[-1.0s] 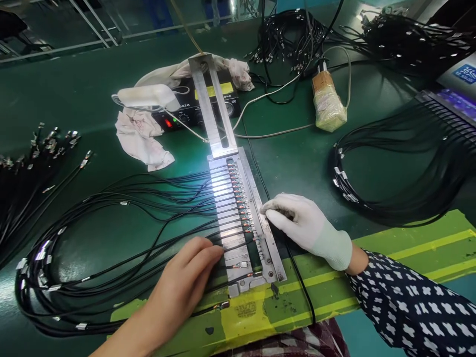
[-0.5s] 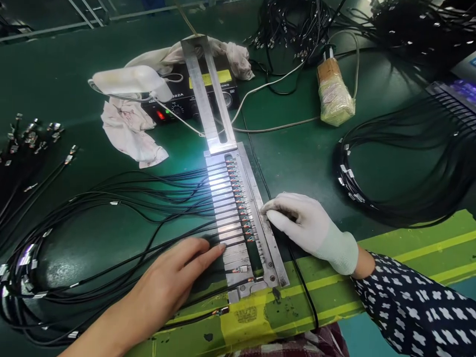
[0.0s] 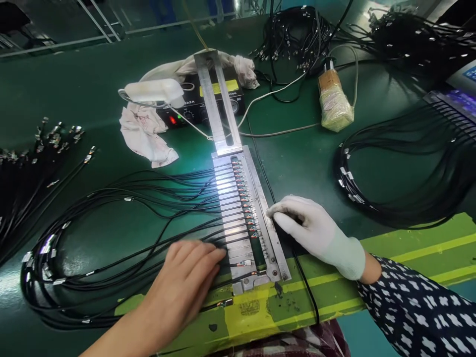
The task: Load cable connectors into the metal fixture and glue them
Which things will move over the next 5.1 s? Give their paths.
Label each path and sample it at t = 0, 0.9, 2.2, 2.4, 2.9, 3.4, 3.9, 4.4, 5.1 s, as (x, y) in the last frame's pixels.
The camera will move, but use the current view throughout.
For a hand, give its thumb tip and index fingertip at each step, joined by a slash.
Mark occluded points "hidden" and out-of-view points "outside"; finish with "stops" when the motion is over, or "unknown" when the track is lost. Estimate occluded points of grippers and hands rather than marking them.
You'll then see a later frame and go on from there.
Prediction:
black cable with metal connector: (235, 265) (243, 248) (239, 239) stops
black cable with metal connector: (241, 278) hidden (246, 248) (241, 250) stops
left hand: (209, 265)/(227, 253) (222, 263)/(242, 251) (219, 263)/(243, 247) (217, 266)/(235, 253) (197, 278)/(224, 260) (199, 266)/(233, 254) (204, 272)/(234, 255) (221, 253)/(229, 252) (213, 259)/(237, 246)

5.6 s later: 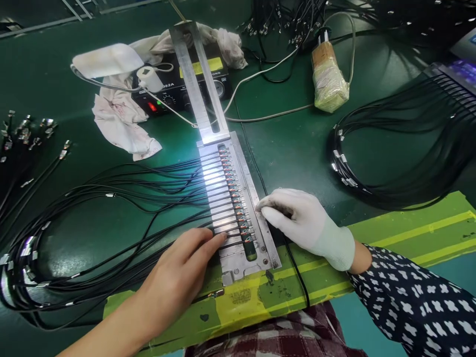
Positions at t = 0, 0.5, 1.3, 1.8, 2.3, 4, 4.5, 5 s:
glue syringe with green cap: (324, 39) (324, 39) (324, 39) (324, 39) (324, 39) outside (415, 175) outside
tape-wrapped syringe holder: (329, 78) (329, 78) (329, 78) (329, 78) (329, 78) (348, 68) (306, 70) (276, 72)
black cable with metal connector: (203, 297) (203, 297) (203, 297) (196, 307) hidden hidden hidden hidden
left hand: (204, 251)/(224, 236) (202, 254)/(226, 239) (200, 253)/(228, 237) (163, 325)/(175, 318) unknown
right hand: (266, 208)/(260, 215) (265, 208)/(260, 213) (264, 207)/(260, 212) (266, 210)/(260, 214) (265, 210)/(259, 215) (383, 15)/(336, 52) unknown

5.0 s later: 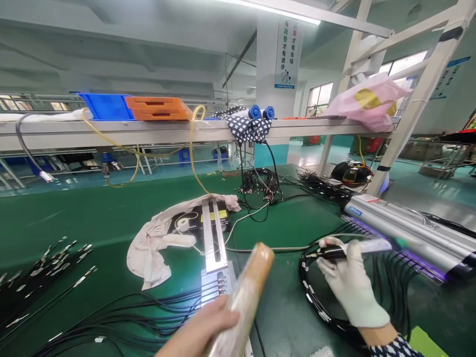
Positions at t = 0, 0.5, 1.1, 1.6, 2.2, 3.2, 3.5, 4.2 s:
glue syringe with green cap: (358, 248) (330, 262) (267, 258) (265, 272) stops
tape-wrapped syringe holder: (259, 225) (247, 222) stops
right hand: (350, 242)/(327, 243) (310, 261)/(298, 261) (237, 260)/(239, 259) (239, 276)/(235, 265) (238, 276)/(233, 266) (238, 277)/(234, 266) (238, 275)/(234, 265) (238, 274)/(234, 262)

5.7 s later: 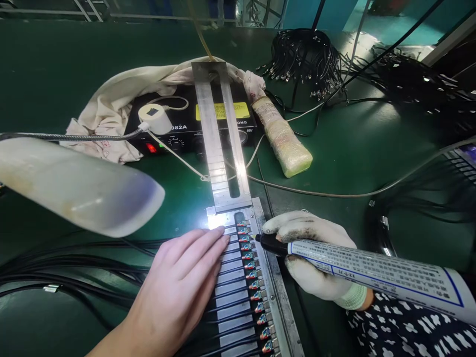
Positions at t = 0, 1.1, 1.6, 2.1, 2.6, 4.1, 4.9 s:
glue syringe with green cap: (368, 270) (379, 299) (370, 286) (375, 290) (372, 285) (389, 296) (376, 295)
right hand: (284, 252)/(278, 243) (289, 270)/(284, 258) (283, 267)/(279, 253) (287, 266)/(280, 256) (284, 263)/(280, 252) (299, 273)/(292, 257) (288, 273)/(283, 264)

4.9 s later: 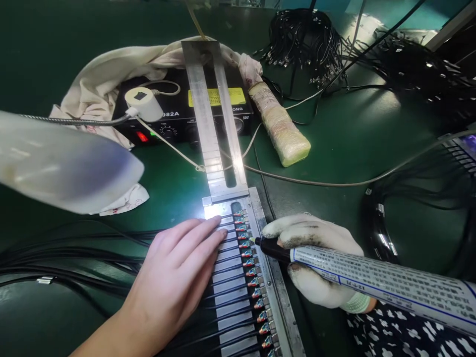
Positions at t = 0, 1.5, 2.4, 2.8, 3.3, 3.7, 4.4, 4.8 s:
glue syringe with green cap: (372, 277) (368, 274) (386, 316) (373, 299) (376, 304) (374, 299) (388, 332) (382, 319)
right hand: (285, 258)/(279, 250) (285, 257)/(278, 245) (295, 284)/(289, 273) (290, 274)/(281, 264) (292, 277)/(285, 270) (292, 276)/(284, 265) (298, 299)/(293, 288) (295, 291)/(289, 279)

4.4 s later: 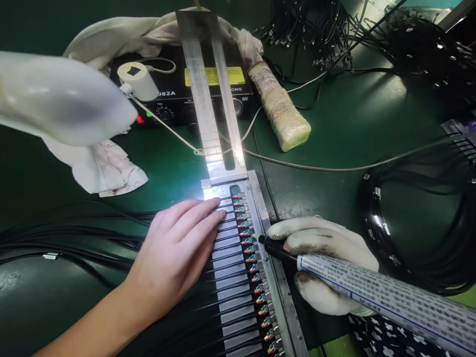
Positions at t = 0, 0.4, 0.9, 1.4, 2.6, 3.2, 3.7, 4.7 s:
glue syringe with green cap: (376, 291) (371, 280) (373, 284) (372, 279) (383, 298) (384, 300) (380, 295) (379, 292)
right hand: (293, 268)/(288, 257) (290, 261)/(285, 250) (298, 263)/(287, 253) (294, 260)/(286, 250) (298, 271)/(288, 262) stops

